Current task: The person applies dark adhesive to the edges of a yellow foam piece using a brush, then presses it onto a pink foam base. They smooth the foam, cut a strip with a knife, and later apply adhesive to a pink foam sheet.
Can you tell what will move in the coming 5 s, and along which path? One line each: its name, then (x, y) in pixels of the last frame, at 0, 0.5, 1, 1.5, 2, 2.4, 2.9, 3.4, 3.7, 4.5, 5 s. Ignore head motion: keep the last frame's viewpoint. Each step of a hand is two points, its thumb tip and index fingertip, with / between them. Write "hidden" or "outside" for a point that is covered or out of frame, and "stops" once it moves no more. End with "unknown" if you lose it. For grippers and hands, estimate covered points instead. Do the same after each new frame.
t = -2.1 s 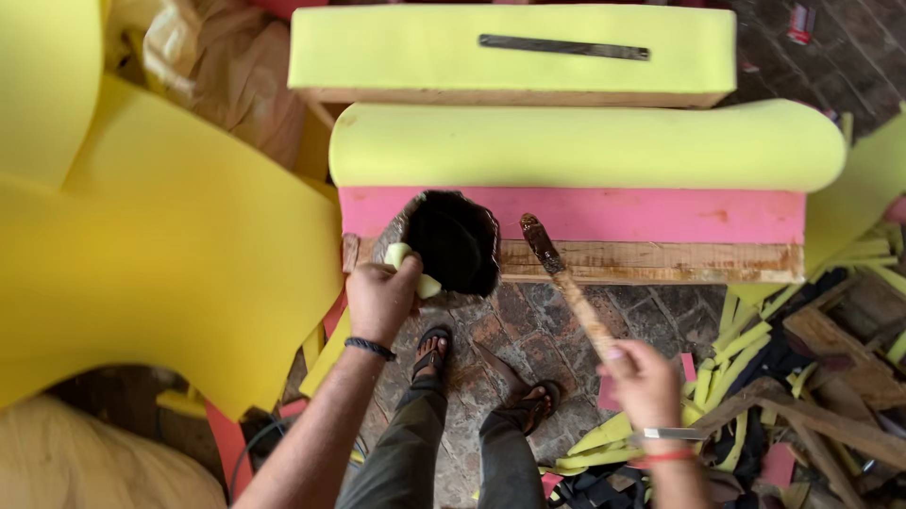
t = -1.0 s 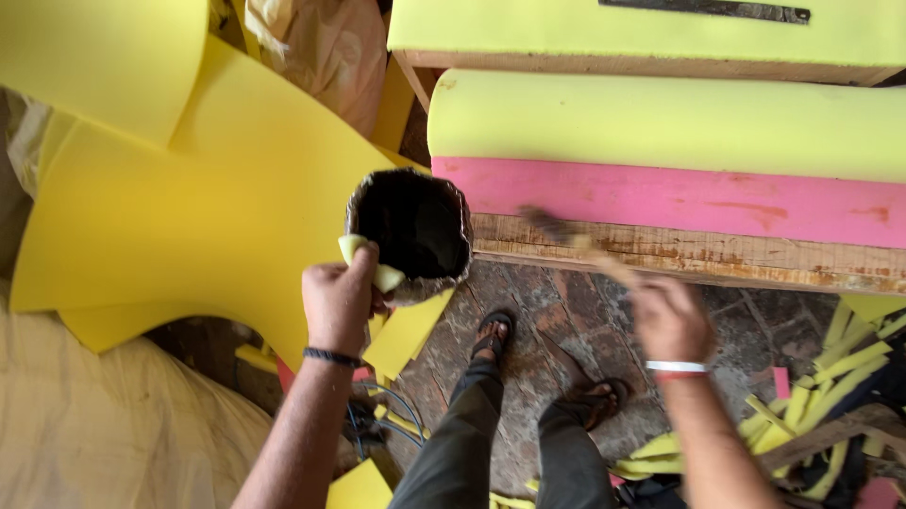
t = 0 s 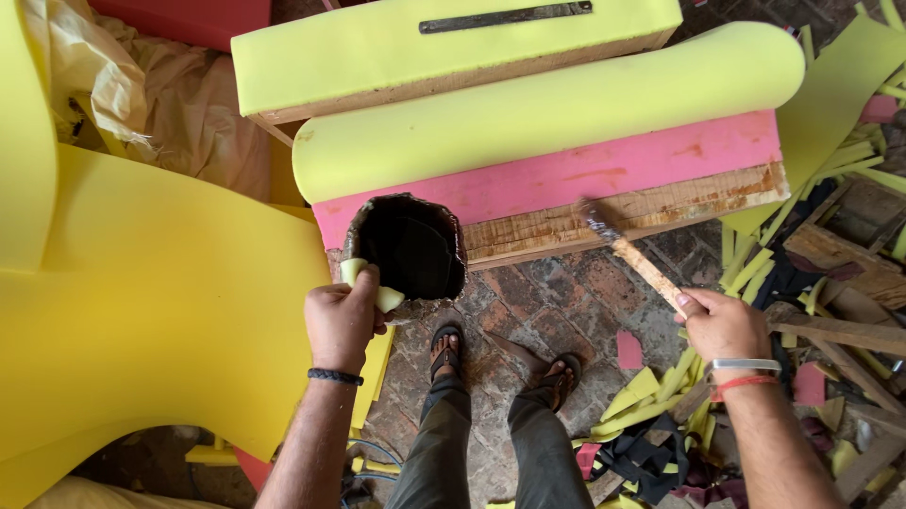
dark adhesive pot: (405, 254) (439, 233) (439, 219) (466, 223) (496, 217) (529, 218) (541, 223) (530, 227) (519, 236) (428, 255) (307, 294)
wooden-handled glue brush: (640, 263) (548, 219) (658, 235) (626, 272) (734, 248) (680, 247) (789, 216) (711, 274) (734, 269) (649, 260) (407, 296)
left hand: (371, 266)/(379, 308) (412, 240)/(414, 272) (408, 233)/(416, 270) (432, 233)/(436, 270) (461, 228)/(463, 266) (493, 223)/(493, 263) (507, 227)/(503, 266) (495, 230)/(493, 271) (483, 242)/(481, 282) (389, 267)/(394, 311) (269, 317)/(291, 348)
right hand: (684, 301)/(684, 294) (605, 230)/(606, 236) (662, 288)/(662, 284) (669, 324)/(674, 320) (749, 315)/(757, 310) (704, 294)/(695, 290) (781, 280)/(776, 275) (730, 328)/(730, 316) (743, 311)/(741, 305) (656, 323)/(663, 302) (439, 321)/(432, 307)

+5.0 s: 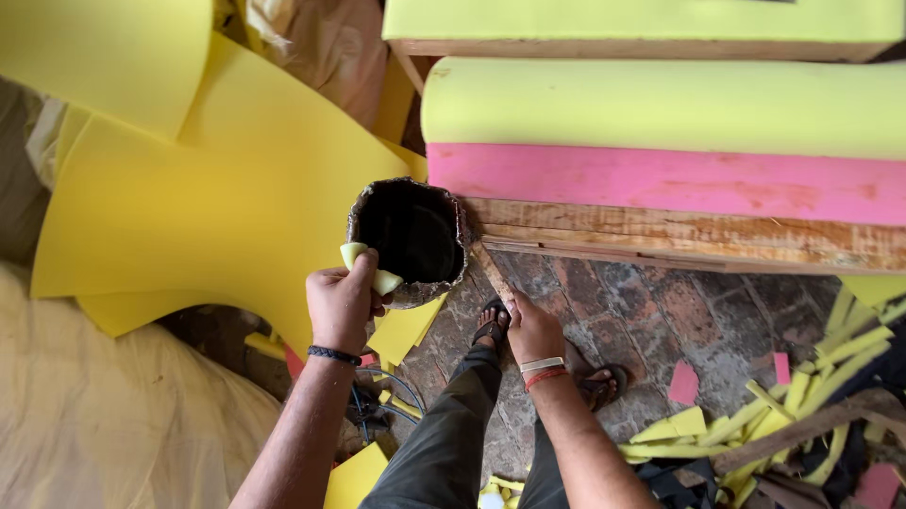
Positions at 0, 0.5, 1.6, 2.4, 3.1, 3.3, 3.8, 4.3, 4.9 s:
dark adhesive pot: (408, 240) (329, 247) (316, 250) (312, 247) (567, 263) (681, 274) (876, 265) outside hidden
wooden-handled glue brush: (490, 269) (474, 249) (504, 209) (487, 258) (802, 332) outside (892, 312) (776, 310) outside
left hand: (369, 252)/(380, 287) (319, 262)/(331, 284) (327, 261)/(343, 292) (319, 258)/(332, 291) (452, 256)/(449, 294) (511, 251)/(503, 289) (595, 231)/(583, 271) (632, 232)/(617, 273) outside/(894, 367)
right hand: (514, 304)/(511, 287) (513, 288)/(508, 275) (545, 236)/(543, 227) (525, 304)/(526, 292) (783, 392)/(787, 377) (898, 395)/(885, 392) (856, 370)/(869, 355) (791, 391)/(786, 376) outside

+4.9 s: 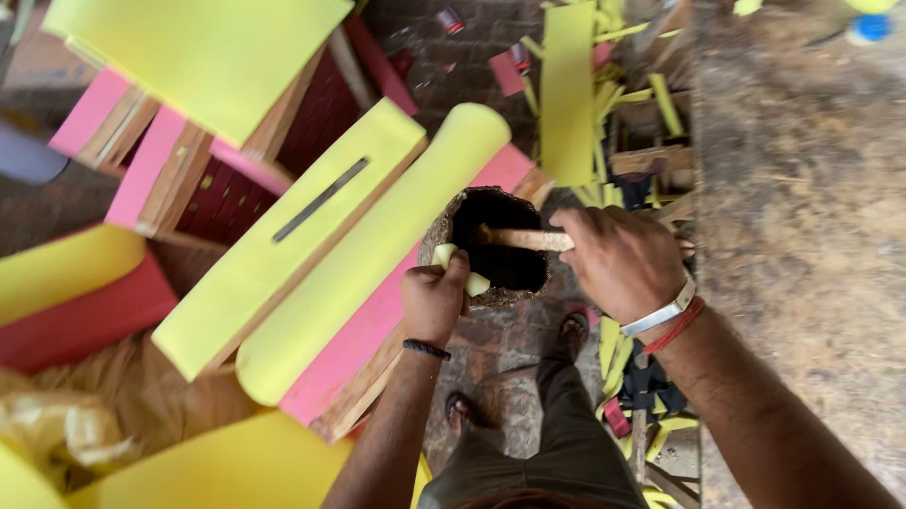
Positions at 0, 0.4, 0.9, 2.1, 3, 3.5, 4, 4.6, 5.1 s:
dark adhesive pot: (490, 246) (722, 136) outside hidden hidden (757, 93) stops
wooden-handled glue brush: (531, 239) (837, 138) outside hidden hidden hidden hidden hidden hidden
left hand: (462, 251)/(471, 288) (661, 147)/(659, 169) (835, 90)/(827, 116) (382, 272)/(393, 262) (299, 272)/(330, 241) (318, 252)/(324, 236) (311, 305)/(313, 299) (279, 409)/(289, 388) (296, 344)/(307, 328)
right hand: (567, 247)/(569, 220) (826, 167)/(839, 145) outside (484, 223)/(491, 236) (357, 216)/(308, 268) (328, 210)/(333, 245) (300, 251)/(313, 292) (310, 313)/(339, 330) (419, 134)/(420, 150)

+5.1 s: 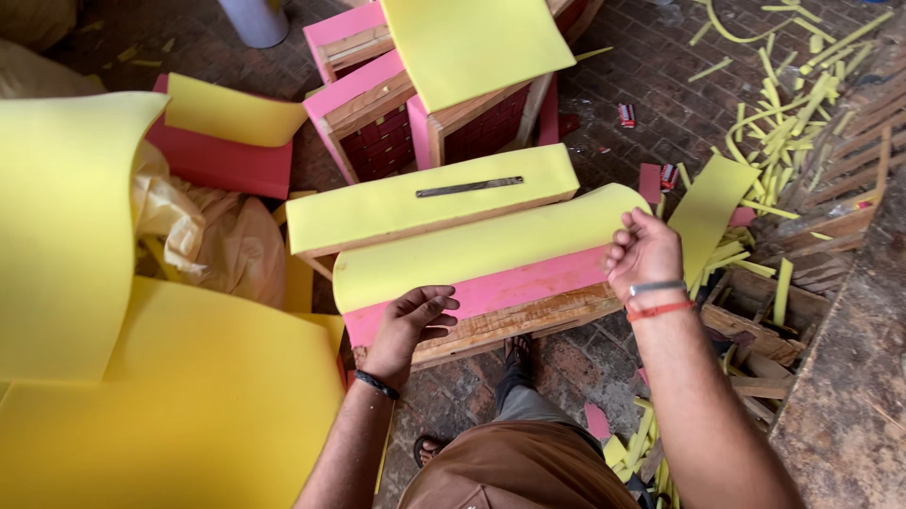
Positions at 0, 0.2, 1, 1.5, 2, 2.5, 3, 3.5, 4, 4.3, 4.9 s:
pale yellow foam sheet: (488, 250) (488, 250) (488, 250) (488, 250) (502, 247) (468, 251) (483, 289) (516, 307) (496, 296) (515, 311) (504, 321)
left hand: (439, 299)/(448, 293) (447, 264)/(454, 250) (379, 330)/(367, 304) (430, 279)/(415, 267) (343, 265)/(318, 275) (295, 301)/(324, 303) (342, 333)/(340, 339) (399, 359)/(400, 358) (384, 357)/(381, 355) (359, 362)/(330, 370) (369, 379)/(371, 404)
right hand: (632, 211)/(624, 223) (674, 163)/(666, 168) (425, 294)/(433, 301) (395, 90)/(367, 64) (478, 254)/(478, 251) (508, 222)/(515, 205) (518, 280)/(498, 265) (529, 330)/(508, 321) (523, 313)/(507, 311) (531, 343)/(508, 345) (468, 341)/(461, 322)

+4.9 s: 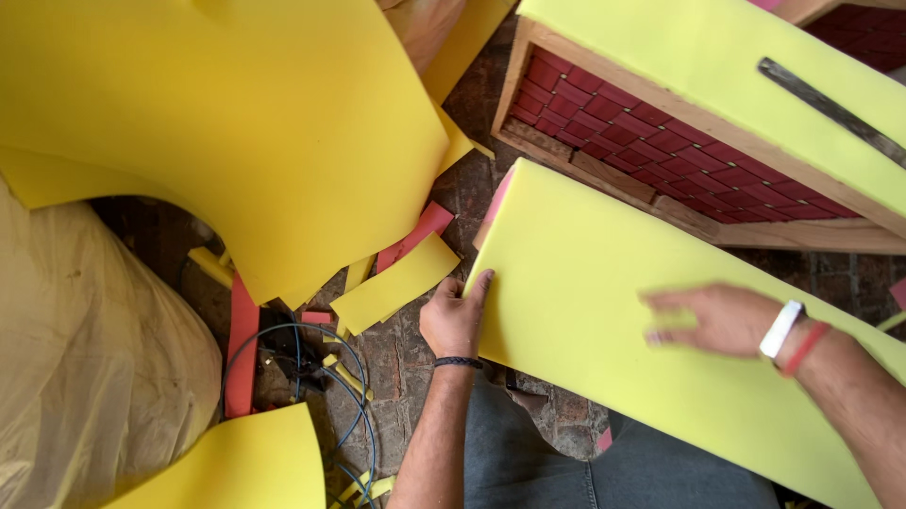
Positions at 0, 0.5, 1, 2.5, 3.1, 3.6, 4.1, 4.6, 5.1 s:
pale yellow foam sheet: (694, 339) (677, 321) (672, 326) (711, 328) (742, 394) (769, 415) (754, 413) (738, 427) (713, 401)
left hand: (489, 274)/(468, 301) (490, 293)/(471, 316) (490, 292)/(470, 308) (481, 183)/(480, 176) (769, 321)/(737, 317) (880, 425)/outside (847, 437)/(905, 429) (824, 485)/(882, 472) (744, 458)/(793, 457)
right hand: (650, 340)/(648, 299) (523, 222)/(546, 159) (492, 268)/(537, 196) (477, 272)/(509, 213) outside outside outside (723, 476)/(718, 470) (679, 470)/(671, 459)

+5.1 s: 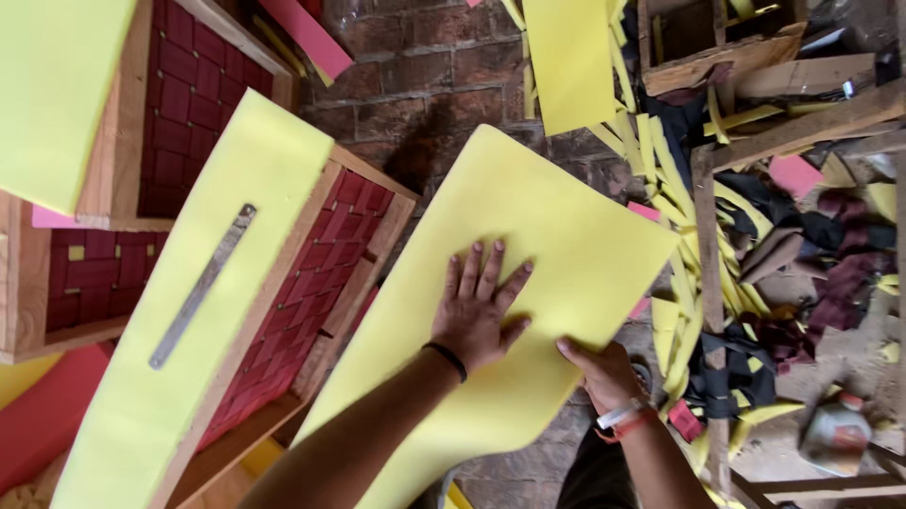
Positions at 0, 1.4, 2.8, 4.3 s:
pale yellow foam sheet: (474, 332) (460, 328) (414, 349) (422, 351)
left hand: (530, 319)/(531, 264) (485, 403)/(472, 346) (311, 432)/(297, 403) (364, 438)/(299, 446)
right hand: (569, 344)/(567, 332) (412, 323)/(400, 271) (366, 414)/(338, 372) (428, 240)/(433, 169)

